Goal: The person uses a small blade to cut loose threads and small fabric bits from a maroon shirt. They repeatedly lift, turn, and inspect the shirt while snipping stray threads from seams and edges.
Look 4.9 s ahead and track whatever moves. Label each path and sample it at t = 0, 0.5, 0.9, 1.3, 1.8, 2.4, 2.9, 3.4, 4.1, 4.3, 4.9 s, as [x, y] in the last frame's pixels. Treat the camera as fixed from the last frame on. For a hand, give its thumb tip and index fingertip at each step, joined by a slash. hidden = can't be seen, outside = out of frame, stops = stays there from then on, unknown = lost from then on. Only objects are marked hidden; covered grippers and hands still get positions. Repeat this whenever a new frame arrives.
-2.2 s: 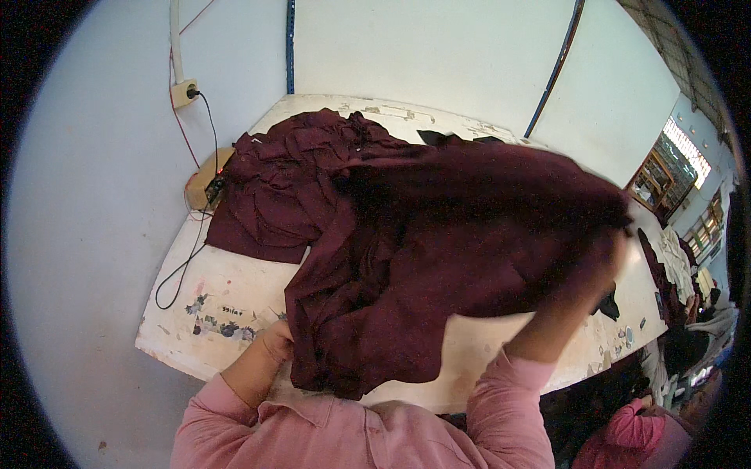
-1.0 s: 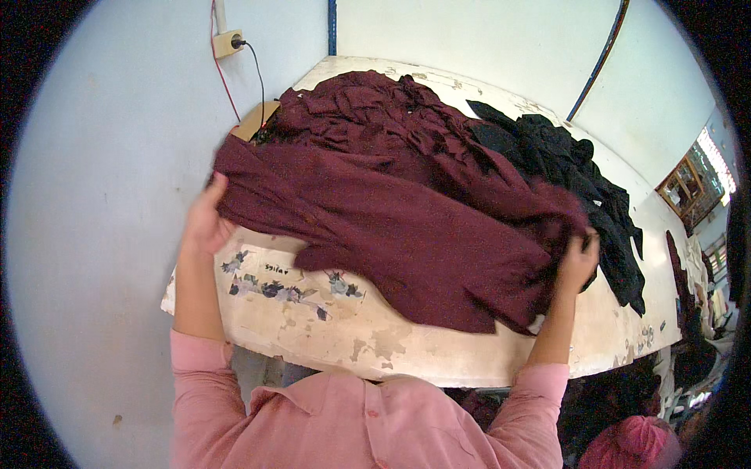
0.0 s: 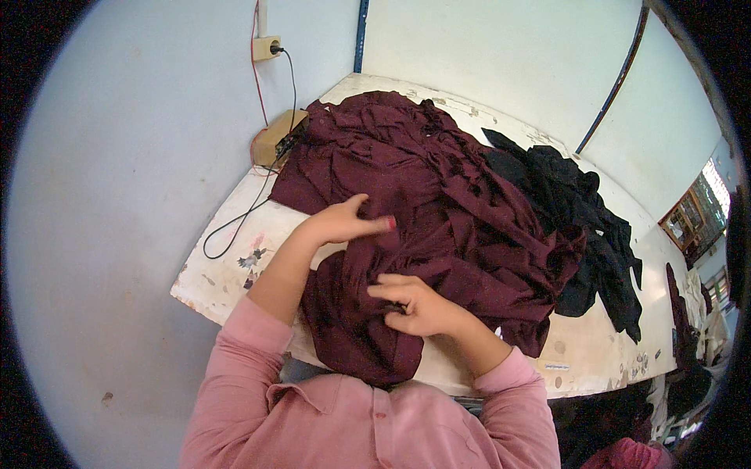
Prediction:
maroon shirt: [422, 264] [459, 271] [449, 290] [449, 284] [439, 282] [432, 282] [434, 282] [438, 285] [432, 283] [432, 283] [439, 286]
small thread snips with yellow handle: [394, 307] [478, 261] [458, 308] [484, 278] [465, 291] [445, 282] [450, 277] [481, 295] [449, 291] [449, 293] [486, 291]
left hand: [391, 226]/[373, 210] [433, 255]/[445, 218] [365, 286]/[381, 283] [429, 282]/[433, 251] [423, 284]/[420, 258] [423, 272]/[432, 271] [424, 277]/[434, 277] [428, 278]/[437, 279] [426, 273]/[436, 278] [428, 279]/[437, 286] [433, 291]/[437, 278]
right hand: [391, 315]/[371, 289] [445, 268]/[442, 250] [440, 308]/[446, 300] [452, 273]/[455, 268] [439, 293]/[447, 266] [439, 295]/[452, 265] [450, 288]/[459, 265] [458, 290]/[463, 274] [446, 301]/[453, 274] [448, 304]/[450, 279] [457, 287]/[464, 275]

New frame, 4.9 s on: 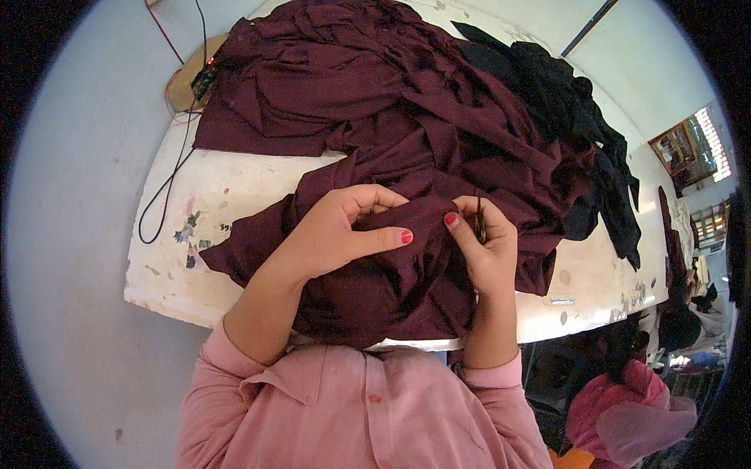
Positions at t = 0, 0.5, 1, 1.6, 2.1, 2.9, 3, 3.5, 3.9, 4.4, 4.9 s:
small thread snips with yellow handle: [479, 223] [464, 216] [416, 216] [474, 235] [435, 217] [425, 233] [462, 248] [519, 230] [505, 224] [425, 230] [478, 227]
left hand: [408, 236]/[412, 213] [404, 235]/[402, 212] [400, 225]/[402, 211] [401, 231]/[405, 221] [398, 240]/[402, 220] [397, 251]/[403, 236] [401, 247]/[408, 230] [404, 241]/[406, 216] [408, 252]/[416, 227] [405, 244]/[412, 218] [406, 254]/[409, 236]
right hand: [440, 220]/[448, 203] [434, 217]/[448, 180] [416, 232]/[424, 195] [442, 225]/[456, 211] [430, 237]/[439, 193] [429, 244]/[429, 217] [426, 248]/[449, 203] [476, 216]/[497, 189] [487, 214]/[495, 184] [422, 245]/[437, 202] [452, 216]/[480, 189]

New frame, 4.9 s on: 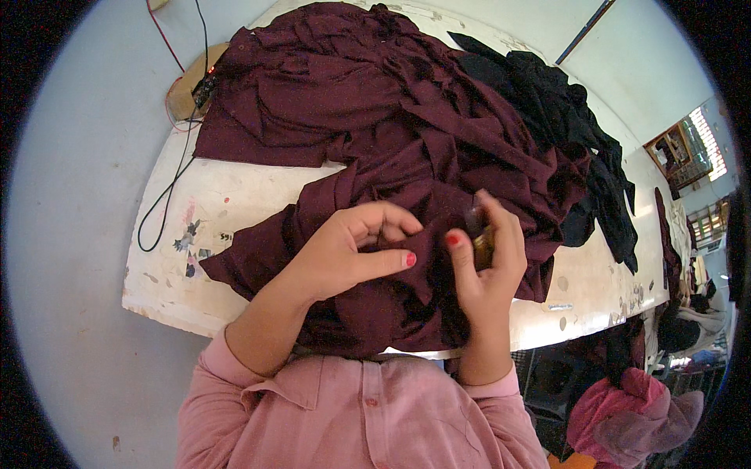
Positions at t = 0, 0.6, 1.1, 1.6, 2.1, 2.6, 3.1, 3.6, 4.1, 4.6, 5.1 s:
maroon shirt: [420, 237] [417, 237] [414, 243] [421, 236] [422, 235] [423, 239] [430, 238] [420, 240] [419, 241] [418, 237] [415, 256]
small thread snips with yellow handle: [479, 234] [445, 233] [424, 237] [521, 229] [530, 233] [504, 235] [522, 243] [505, 282] [449, 272] [409, 296] [443, 257]
left hand: [408, 262]/[411, 244] [393, 240]/[399, 225] [396, 250]/[400, 238] [405, 256]/[415, 196] [378, 190]/[394, 189] [398, 200]/[376, 166] [422, 271]/[410, 249] [390, 229]/[374, 211] [405, 254]/[401, 237] [394, 230]/[396, 219] [403, 237]/[401, 219]
right hand: [453, 224]/[481, 196] [436, 244]/[443, 204] [428, 250]/[430, 222] [488, 229]/[490, 209] [502, 211]/[536, 196] [473, 229]/[481, 208] [499, 220]/[540, 193] [450, 260]/[480, 217] [449, 254]/[438, 208] [406, 289]/[404, 256] [424, 255]/[422, 233]

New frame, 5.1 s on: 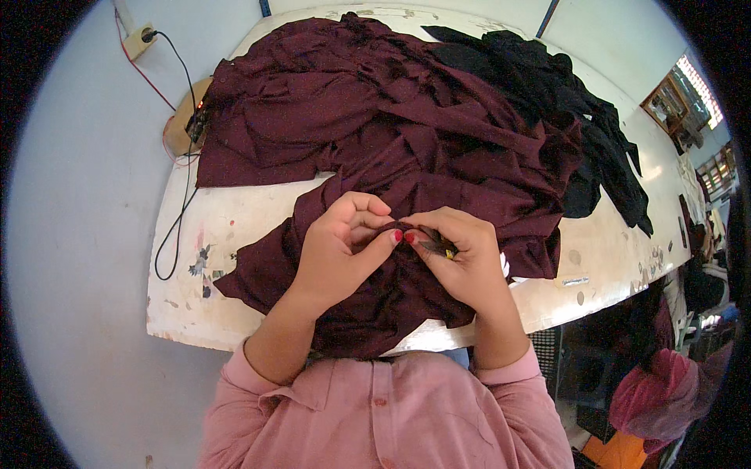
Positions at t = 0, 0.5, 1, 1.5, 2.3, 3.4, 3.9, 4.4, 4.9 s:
small thread snips with yellow handle: [437, 245] [434, 215] [416, 230] [451, 234] [432, 257] [422, 225] [416, 224] [417, 225] [432, 228]
left hand: [394, 232]/[390, 215] [386, 225]/[394, 221] [394, 229]/[401, 223] [398, 226]/[393, 219] [382, 234]/[397, 231] [399, 232]/[402, 222] stops
right hand: [418, 247]/[411, 225] [426, 229]/[430, 193] [425, 244]/[419, 211] [425, 240]/[431, 203] [416, 250]/[424, 225] [426, 241]/[425, 204] [422, 237]/[419, 209] [423, 238]/[420, 207] [418, 248]/[427, 204]

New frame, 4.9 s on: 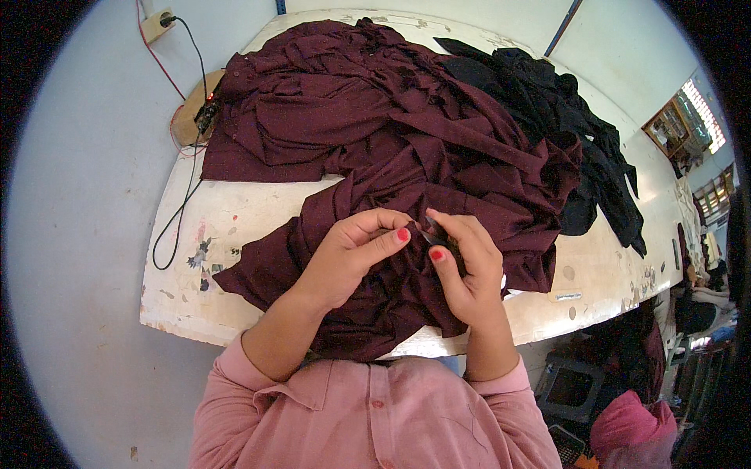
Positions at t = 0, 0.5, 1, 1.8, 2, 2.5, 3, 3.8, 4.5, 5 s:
small thread snips with yellow handle: [437, 237] [467, 245] [436, 256] [438, 240] [431, 236] [433, 235] [478, 229] [452, 230] [427, 226] [462, 240]
left hand: [400, 235]/[410, 226] [410, 249]/[411, 212] [402, 247]/[410, 237] [407, 246]/[414, 233] [410, 249]/[416, 235] [410, 249]/[418, 235] [404, 244]/[416, 229] [395, 222]/[409, 215] stops
right hand: [422, 255]/[434, 213] [440, 257]/[446, 217] [423, 246]/[427, 228] [441, 255]/[441, 223] [439, 251]/[437, 221] [441, 249]/[436, 221] [442, 235]/[441, 212] [436, 234]/[441, 211] [435, 237]/[435, 210] [429, 237]/[431, 218]

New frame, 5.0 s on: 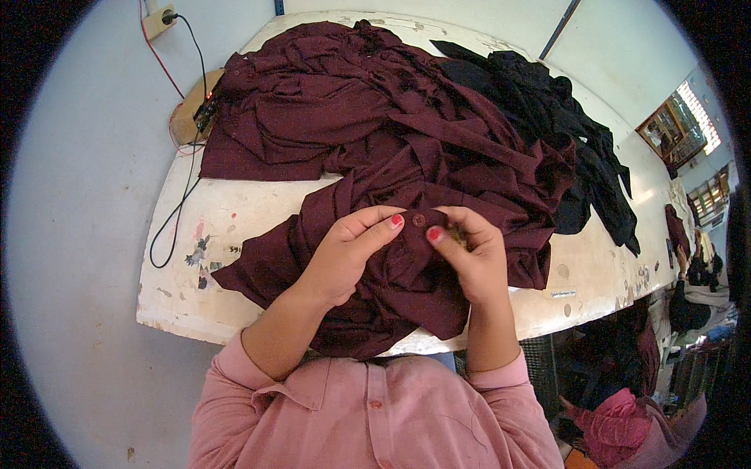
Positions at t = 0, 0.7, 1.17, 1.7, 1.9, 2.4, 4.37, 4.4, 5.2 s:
maroon shirt: [413, 240] [419, 245] [397, 241] [408, 239] [407, 239] [396, 244] [412, 241] stops
small thread snips with yellow handle: [459, 237] [564, 239] [435, 258] [472, 226] [477, 240] [411, 236] [475, 222] [489, 216] [468, 201]
left hand: [395, 221]/[410, 217] [394, 225]/[387, 204] [376, 204]/[374, 163] [384, 219]/[398, 219] [389, 220]/[399, 223] [387, 214]/[402, 219] [413, 247]/[420, 237] [421, 258]/[425, 240] [388, 233]/[378, 174]
right hand: [427, 234]/[428, 216] [531, 239]/[535, 239] [399, 261]/[398, 228] [438, 227]/[441, 206] [435, 230]/[456, 193] [412, 251]/[415, 210] [447, 229]/[443, 204] [461, 218]/[456, 196] [439, 199]/[440, 182]

